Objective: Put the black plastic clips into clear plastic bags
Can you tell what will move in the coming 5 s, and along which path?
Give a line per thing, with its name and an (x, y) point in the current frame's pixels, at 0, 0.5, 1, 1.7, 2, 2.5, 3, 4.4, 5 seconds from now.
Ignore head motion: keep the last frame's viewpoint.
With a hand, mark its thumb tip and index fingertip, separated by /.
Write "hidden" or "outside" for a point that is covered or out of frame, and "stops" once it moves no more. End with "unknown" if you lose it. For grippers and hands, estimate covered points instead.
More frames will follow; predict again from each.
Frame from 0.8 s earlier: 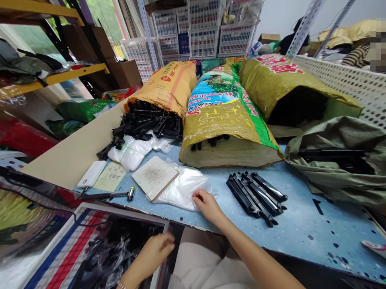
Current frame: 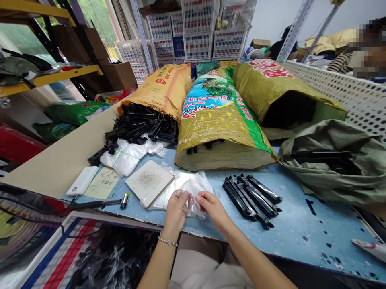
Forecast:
clear plastic bag: (192, 205) (199, 214) (203, 207) (208, 209) (207, 212) (206, 209) (215, 215) (228, 200) (167, 240)
black plastic clips: (237, 198) (237, 198) (237, 198) (237, 198) (237, 198) (237, 198) (237, 198) (242, 211) (162, 263)
left hand: (189, 192)/(185, 193) (198, 198)/(199, 199) (199, 197)/(197, 201) (204, 202)/(203, 202) (203, 204)/(201, 205) (196, 203)/(200, 204) (212, 200)/(210, 206) (218, 217)/(227, 199) (168, 269)/(176, 259)
right hand: (196, 198)/(198, 203) (203, 196)/(203, 201) (208, 197)/(209, 203) (208, 202)/(210, 206) (208, 204)/(210, 207) (217, 201)/(219, 206) (216, 198)/(218, 204) (244, 220)/(235, 223) (219, 238)/(211, 230)

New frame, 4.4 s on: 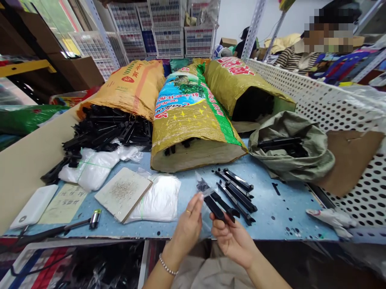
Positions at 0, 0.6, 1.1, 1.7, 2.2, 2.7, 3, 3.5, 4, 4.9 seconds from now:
clear plastic bag: (206, 197) (144, 255) hidden hidden hidden hidden hidden hidden hidden hidden
black plastic clips: (219, 206) (140, 282) hidden hidden hidden hidden hidden hidden hidden hidden
black plastic clips: (238, 202) (238, 202) (236, 200) (203, 209) (199, 203) (198, 207) (200, 205) (203, 204) (219, 190) (205, 219)
clear plastic bag: hidden hidden hidden (188, 211) (194, 213) (194, 213) (193, 211) (196, 209) (197, 201) (187, 198)
left hand: (198, 216)/(204, 198) (146, 287)/(155, 273) (136, 271)/(144, 247) (185, 202)/(180, 187) (188, 201)/(188, 203) (190, 203)/(191, 204) (190, 203)/(187, 208) (197, 202)/(187, 200) (187, 206)/(186, 206) (184, 212)/(180, 189)
right hand: (221, 214)/(213, 219) (198, 239)/(191, 232) (244, 206)/(245, 194) (204, 214)/(203, 207) (205, 207)/(204, 200) (205, 210)/(204, 201) (209, 209)/(209, 201) (205, 209)/(203, 207) (216, 197)/(214, 196) (212, 222)/(208, 231)

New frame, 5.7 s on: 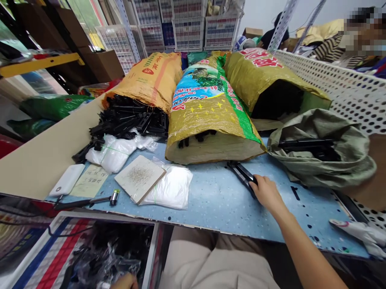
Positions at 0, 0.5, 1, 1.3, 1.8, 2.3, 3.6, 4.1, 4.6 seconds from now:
black plastic clips: (244, 177) (214, 190) (201, 190) (189, 173) (181, 166) (181, 196) hidden hidden hidden
clear plastic bag: hidden (177, 183) (177, 187) (178, 190) (171, 191) (172, 188) hidden hidden hidden
right hand: (253, 182)/(253, 176) (223, 197)/(220, 195) (208, 199)/(205, 199) (194, 183)/(192, 185) (186, 179)/(185, 180) (186, 203)/(181, 208) (195, 216)/(191, 214) (209, 137)/(205, 139) unknown

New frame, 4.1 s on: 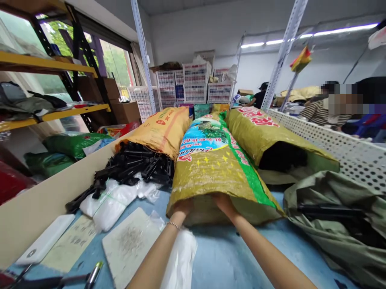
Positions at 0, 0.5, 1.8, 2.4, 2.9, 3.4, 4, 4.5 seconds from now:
black plastic clips: hidden hidden (208, 239) (208, 239) (203, 233) outside (217, 288) (204, 254)

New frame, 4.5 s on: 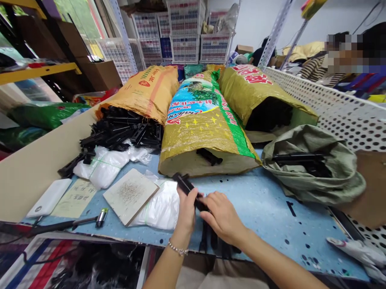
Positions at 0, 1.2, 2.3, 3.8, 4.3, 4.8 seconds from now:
black plastic clips: hidden (201, 224) (188, 212) hidden hidden hidden
black plastic clips: (209, 157) (209, 157) (209, 157) (197, 209) (203, 219) (202, 218)
right hand: (204, 203)/(202, 197) (213, 200)/(213, 211) (200, 195)/(201, 197) (202, 233)/(206, 235) (195, 153)/(196, 150) (196, 156)/(195, 158)

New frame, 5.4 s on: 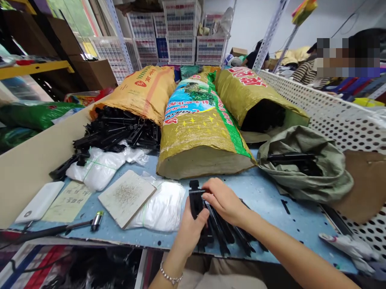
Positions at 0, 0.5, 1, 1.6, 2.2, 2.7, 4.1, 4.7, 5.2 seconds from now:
black plastic clips: (198, 210) (189, 216) (201, 215) (198, 234) (192, 202) (174, 184) (159, 229) hidden hidden
clear plastic bag: hidden hidden hidden hidden (167, 207) (165, 216) (155, 220) hidden hidden
black plastic clips: hidden hidden hidden (208, 203) (208, 203) (208, 203) (208, 203) (200, 213) (194, 207)
left hand: (206, 208)/(202, 197) (191, 202)/(194, 200) (199, 204)/(200, 203) (182, 215)/(183, 219) (163, 207)/(165, 213) (167, 210)/(158, 215) (167, 274)/(180, 243) (142, 270)/(143, 279) (164, 206)/(162, 213)
right hand: (204, 195)/(203, 195) (198, 244)/(199, 244) (241, 212)/(238, 199) (212, 250)/(206, 227) (193, 221)/(194, 213) (176, 201)/(174, 200) (164, 277)/(161, 250) (212, 217)/(209, 211) (197, 216)/(196, 216)

